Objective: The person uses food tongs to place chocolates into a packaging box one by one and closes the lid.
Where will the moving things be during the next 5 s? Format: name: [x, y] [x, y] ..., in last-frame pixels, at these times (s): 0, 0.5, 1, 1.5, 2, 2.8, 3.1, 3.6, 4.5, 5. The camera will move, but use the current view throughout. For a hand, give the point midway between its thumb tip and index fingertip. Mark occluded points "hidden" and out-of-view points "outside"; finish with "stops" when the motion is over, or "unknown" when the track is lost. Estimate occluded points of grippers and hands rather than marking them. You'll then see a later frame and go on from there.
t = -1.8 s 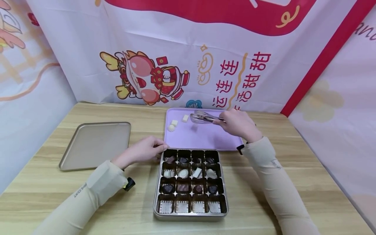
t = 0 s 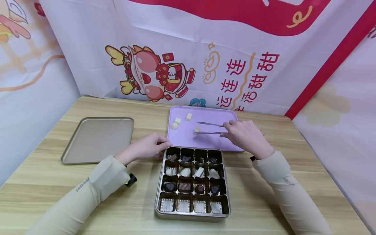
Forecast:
metal food tongs: [222, 130] [217, 125] [218, 120] [216, 124] [221, 124] [208, 172] [202, 193] [202, 193] [209, 120] [201, 119]
striped white square chocolate: [197, 130] [195, 126] [197, 118] [197, 119] [200, 118] [176, 172] [168, 196] [169, 198] [167, 205] [167, 205]
right hand: [223, 134] [216, 129] [218, 124] [215, 128] [220, 129] [212, 174] [206, 192] [205, 193] [208, 124] [198, 124]

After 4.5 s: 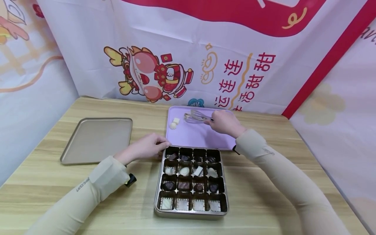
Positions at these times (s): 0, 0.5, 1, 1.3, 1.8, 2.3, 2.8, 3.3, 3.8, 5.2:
metal food tongs: [207, 120] [199, 119] [205, 122] [207, 124] [210, 128] [215, 135] [220, 165] [217, 191] [214, 165] [194, 121]
white rectangular block chocolate: [187, 116] [184, 115] [186, 118] [188, 119] [187, 123] [188, 128] [185, 165] [185, 194] [184, 200] [184, 200]
right hand: [206, 124] [196, 124] [203, 126] [207, 128] [210, 133] [218, 141] [221, 170] [224, 194] [221, 169] [193, 124]

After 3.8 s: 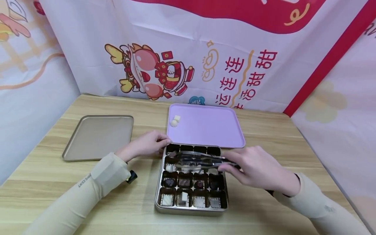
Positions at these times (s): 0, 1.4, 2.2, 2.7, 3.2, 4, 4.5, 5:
metal food tongs: [214, 162] [194, 119] [201, 118] [212, 121] [219, 128] [232, 167] [233, 182] [234, 181]
white square chocolate: [177, 118] [176, 118] [182, 116] [191, 116] [195, 122] [199, 168] [200, 189] [200, 202]
right hand: [221, 166] [194, 122] [202, 122] [212, 126] [221, 134] [234, 168] [238, 186] [237, 183]

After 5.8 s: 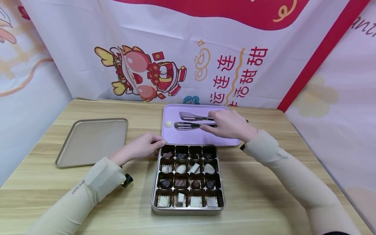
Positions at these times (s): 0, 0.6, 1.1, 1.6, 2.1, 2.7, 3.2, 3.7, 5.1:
metal food tongs: [206, 122] [188, 119] [189, 121] [189, 121] [207, 121] [229, 154] [242, 175] [247, 183] [245, 129]
round white chocolate: [169, 124] [169, 124] [169, 120] [170, 121] [183, 118] [195, 155] [208, 180] [211, 194] [210, 198]
right hand: [205, 126] [188, 121] [187, 123] [188, 124] [207, 125] [228, 157] [241, 177] [244, 186] [241, 131]

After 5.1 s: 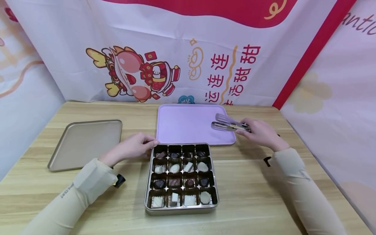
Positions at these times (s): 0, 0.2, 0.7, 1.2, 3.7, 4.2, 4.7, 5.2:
square metal tin lid: [86, 144] [86, 144] [86, 144] [86, 144] [95, 126] [135, 118] [163, 123] [180, 134]
left hand: [156, 145] [156, 145] [156, 145] [156, 144] [67, 116] [103, 106] [132, 110] [147, 119]
right hand: [235, 129] [233, 129] [232, 128] [233, 121] [224, 116] [220, 113] [205, 116] [202, 118]

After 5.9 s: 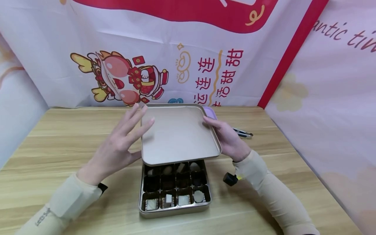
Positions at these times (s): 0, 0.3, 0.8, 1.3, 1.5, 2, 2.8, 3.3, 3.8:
square metal tin lid: [179, 134] [178, 136] [172, 131] [172, 129] [171, 126] [173, 152] [175, 173] stops
left hand: [146, 135] [147, 138] [138, 133] [138, 134] [136, 132] [140, 129] [147, 149] [147, 152] [146, 160]
right hand: [197, 117] [197, 118] [192, 126] [198, 127] [202, 124] [196, 124] [189, 149] [191, 150] [189, 153]

